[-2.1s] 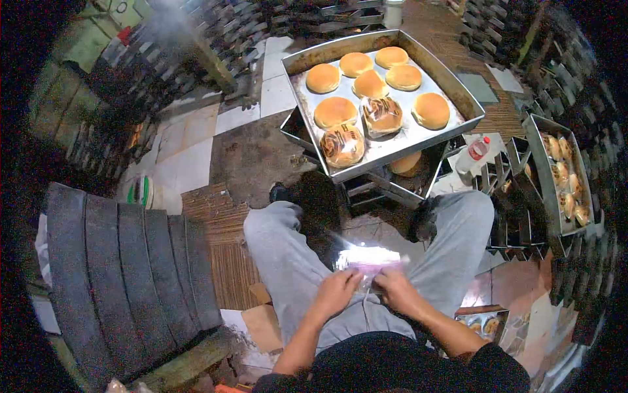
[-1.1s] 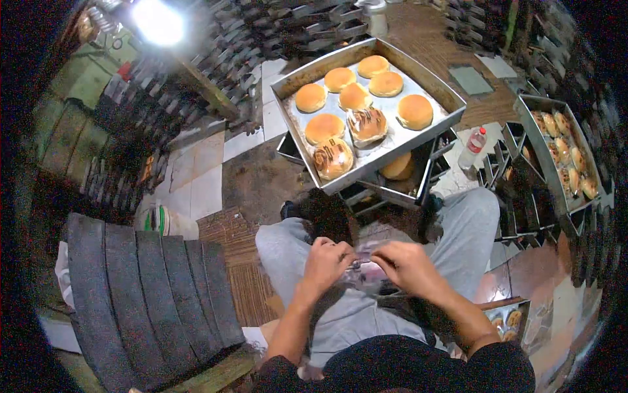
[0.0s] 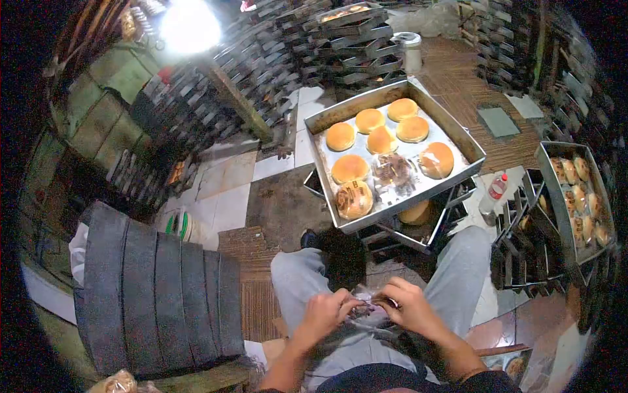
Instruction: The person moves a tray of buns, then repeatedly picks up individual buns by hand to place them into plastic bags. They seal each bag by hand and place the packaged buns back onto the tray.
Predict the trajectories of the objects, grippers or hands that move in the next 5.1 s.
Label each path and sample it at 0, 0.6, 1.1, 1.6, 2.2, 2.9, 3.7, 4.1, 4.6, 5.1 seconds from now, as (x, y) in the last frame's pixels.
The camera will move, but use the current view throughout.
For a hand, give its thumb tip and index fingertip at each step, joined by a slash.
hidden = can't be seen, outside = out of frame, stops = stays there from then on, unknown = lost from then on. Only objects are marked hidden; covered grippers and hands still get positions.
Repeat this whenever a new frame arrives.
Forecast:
round golden bun: (349, 169) (349, 169) (349, 169) (349, 171) (310, 288) (297, 259) (308, 300) (295, 296) (321, 288) (346, 160)
clear printed plastic bag: (362, 308) (356, 298) (302, 252) (310, 242) (306, 255) (304, 258) (312, 300) (297, 296) (322, 288) (346, 160)
left hand: (354, 304)/(350, 301) (347, 293)/(356, 281) (285, 249)/(295, 244) (284, 236)/(294, 226) (278, 257)/(297, 243) (271, 262)/(287, 249) (283, 302)/(280, 304) (268, 301)/(266, 306) (328, 313)/(319, 309) (345, 285)/(344, 279)
right hand: (380, 305)/(379, 296) (356, 321)/(355, 288) (323, 252)/(324, 247) (335, 165)/(341, 152) (323, 309)/(314, 288) (331, 363)/(328, 362) (328, 287)/(329, 287) (310, 278)/(315, 285) (318, 282)/(322, 267) (427, 146)/(441, 137)

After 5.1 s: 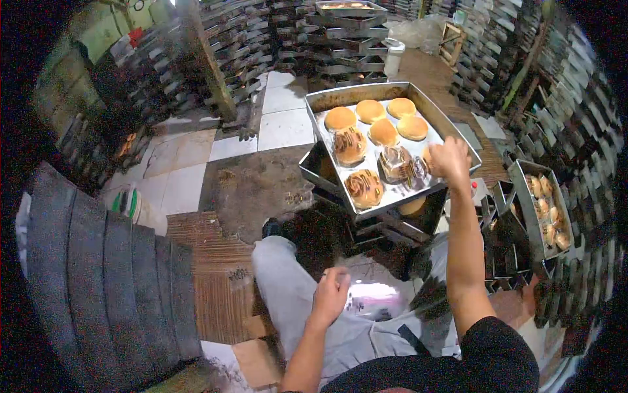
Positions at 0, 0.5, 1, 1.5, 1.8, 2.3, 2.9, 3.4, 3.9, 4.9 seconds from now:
round golden bun: (430, 157) (430, 157) (430, 157) (430, 157) (430, 157) (430, 157) (430, 157) (435, 161) (369, 280) (311, 251)
clear printed plastic bag: (408, 169) (403, 167) (394, 168) (392, 279) (370, 293) (336, 253) (303, 242) (310, 250) (292, 253) (312, 254)
left hand: (346, 278)/(342, 271) (352, 295)/(350, 288) (367, 306)/(366, 299) (391, 283)/(387, 272) (365, 290)/(365, 281) (352, 266)/(329, 246) (293, 238)/(293, 230) (299, 241)/(299, 230) (288, 253)/(282, 236) (285, 258)/(309, 237)
right hand: (438, 145)/(450, 140) (420, 154)/(430, 151) (404, 162)/(417, 151) (420, 268)/(425, 254) (400, 311)/(387, 289) (347, 314)/(339, 265) (391, 174)/(396, 148) (428, 149)/(443, 153) (380, 307)/(365, 270) (372, 346)/(369, 346)

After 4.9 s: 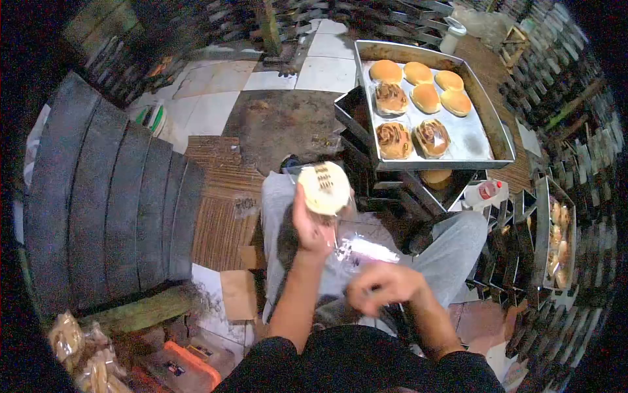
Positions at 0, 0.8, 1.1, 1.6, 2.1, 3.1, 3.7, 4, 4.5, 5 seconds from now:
round golden bun: (325, 188) (320, 233) (326, 243) (333, 239) (477, 140) stops
round golden bun: (386, 72) (386, 72) (386, 72) (386, 72) (386, 72) (386, 72) (386, 72) (387, 77) (435, 134) (336, 194)
clear printed plastic bag: (325, 192) (320, 233) (325, 241) (332, 239) (477, 140) stops
clear printed plastic bag: hidden hidden hidden hidden hidden (358, 232) (303, 169) (312, 162) (309, 175) (320, 178)
left hand: (296, 185)/(326, 171) (294, 228)/(292, 230) (305, 208)/(298, 213) (333, 263)/(323, 257) (365, 269)/(365, 263) (371, 245)/(387, 230) (290, 154)/(299, 152) (303, 147)/(307, 146) (297, 162)/(308, 159) (314, 186)/(321, 174)
right hand: (358, 301)/(355, 300) (355, 219)/(352, 216) (337, 204)/(338, 206) (353, 228)/(340, 222) (478, 146)/(496, 131) (371, 267)/(376, 232) (379, 91)/(382, 82) (378, 58)/(392, 65) (435, 156)/(435, 133) (345, 233)/(339, 207)

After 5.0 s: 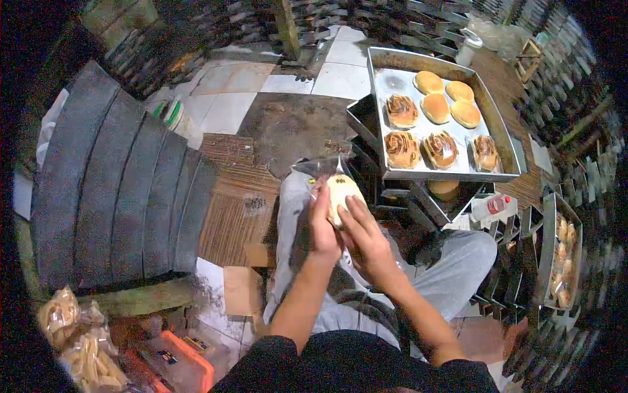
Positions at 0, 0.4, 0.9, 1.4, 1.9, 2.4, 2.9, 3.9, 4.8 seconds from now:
round golden bun: (341, 197) (337, 186) (317, 225) (307, 226) (325, 237) (330, 236) (392, 79) stops
clear printed plastic bag: (329, 182) (340, 194) (317, 225) (308, 224) (326, 235) (330, 236) (392, 79) stops
clear printed plastic bag: hidden hidden hidden hidden hidden hidden hidden (392, 239) (315, 152)
left hand: (320, 188)/(328, 177) (315, 186)/(339, 178) (295, 227)/(312, 227) (290, 214)/(292, 211) (297, 202)/(289, 205) (327, 262)/(324, 263) (362, 272)/(361, 268) (382, 257)/(397, 240) (302, 150)/(316, 143)
right hand: (347, 235)/(343, 209) (337, 239)/(338, 228) (339, 234)/(339, 220) (329, 226)/(330, 218) (344, 194)/(342, 200) (345, 230)/(340, 224) (472, 100)/(499, 85) (369, 271)/(378, 230) (464, 95)/(465, 104)

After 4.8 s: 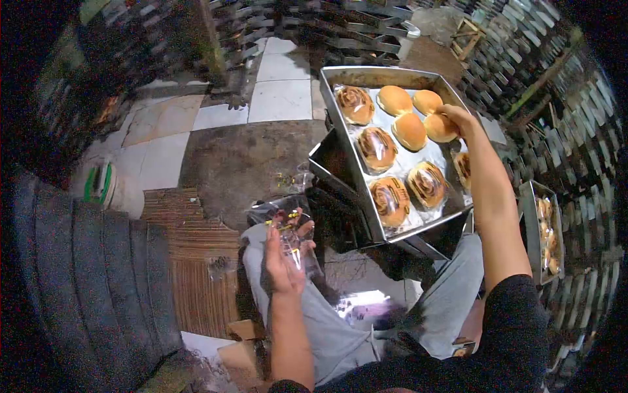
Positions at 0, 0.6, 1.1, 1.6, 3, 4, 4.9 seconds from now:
round golden bun: (441, 127) (410, 302) (331, 305) (338, 274) (329, 307) (504, 183) (451, 129)
clear printed plastic bag: (286, 228) (275, 240) (280, 247) (321, 245) (323, 300) (500, 176) (451, 129)
left hand: (271, 231)/(283, 213) (280, 258)/(296, 246) (273, 294)/(294, 265) (313, 294)/(344, 269) (315, 330)/(306, 335) (376, 327)/(374, 322) (391, 304)/(392, 295)
right hand: (435, 107)/(435, 116) (433, 320)/(425, 272) (361, 340)/(350, 325) (360, 333)/(352, 314) (380, 310)/(378, 308) (531, 207)/(548, 197) (423, 332)/(419, 315)

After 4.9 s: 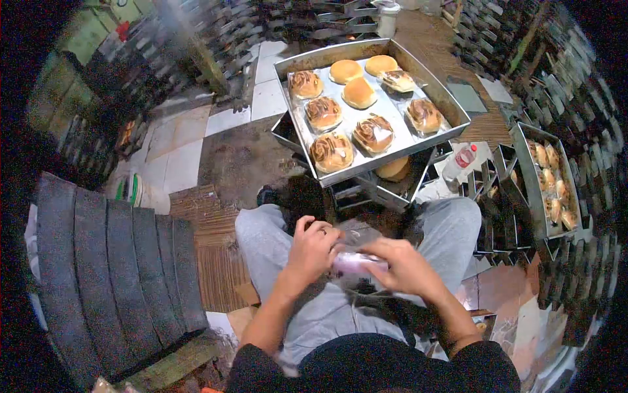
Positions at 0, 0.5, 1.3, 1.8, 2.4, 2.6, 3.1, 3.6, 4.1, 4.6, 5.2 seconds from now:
round golden bun: (358, 92) (358, 92) (361, 93) (391, 124) (280, 240) (279, 228) (261, 219) (233, 223) (265, 215) (284, 262) (271, 252)
clear printed plastic bag: (351, 248) (315, 221) (258, 187) (253, 209) (256, 219) (270, 222) (262, 226) (234, 228) (267, 220) (283, 262) (270, 252)
left hand: (341, 245)/(342, 236) (346, 291)/(350, 259) (250, 195)/(263, 185) (237, 211)/(253, 199) (238, 236)/(268, 208) (253, 237)/(283, 214) (238, 234)/(257, 211) (208, 244)/(228, 211) (232, 223)/(256, 203) (272, 282)/(275, 282) (255, 260)/(255, 261)
right hand: (368, 271)/(362, 252) (330, 285)/(323, 247) (350, 73)/(361, 80) (406, 127)/(392, 117) (304, 287)/(286, 270) (303, 275)/(285, 256) (304, 337)/(305, 330) (331, 271)/(334, 283) (343, 340)/(338, 335) (300, 255)/(298, 245) (292, 235)/(289, 233)

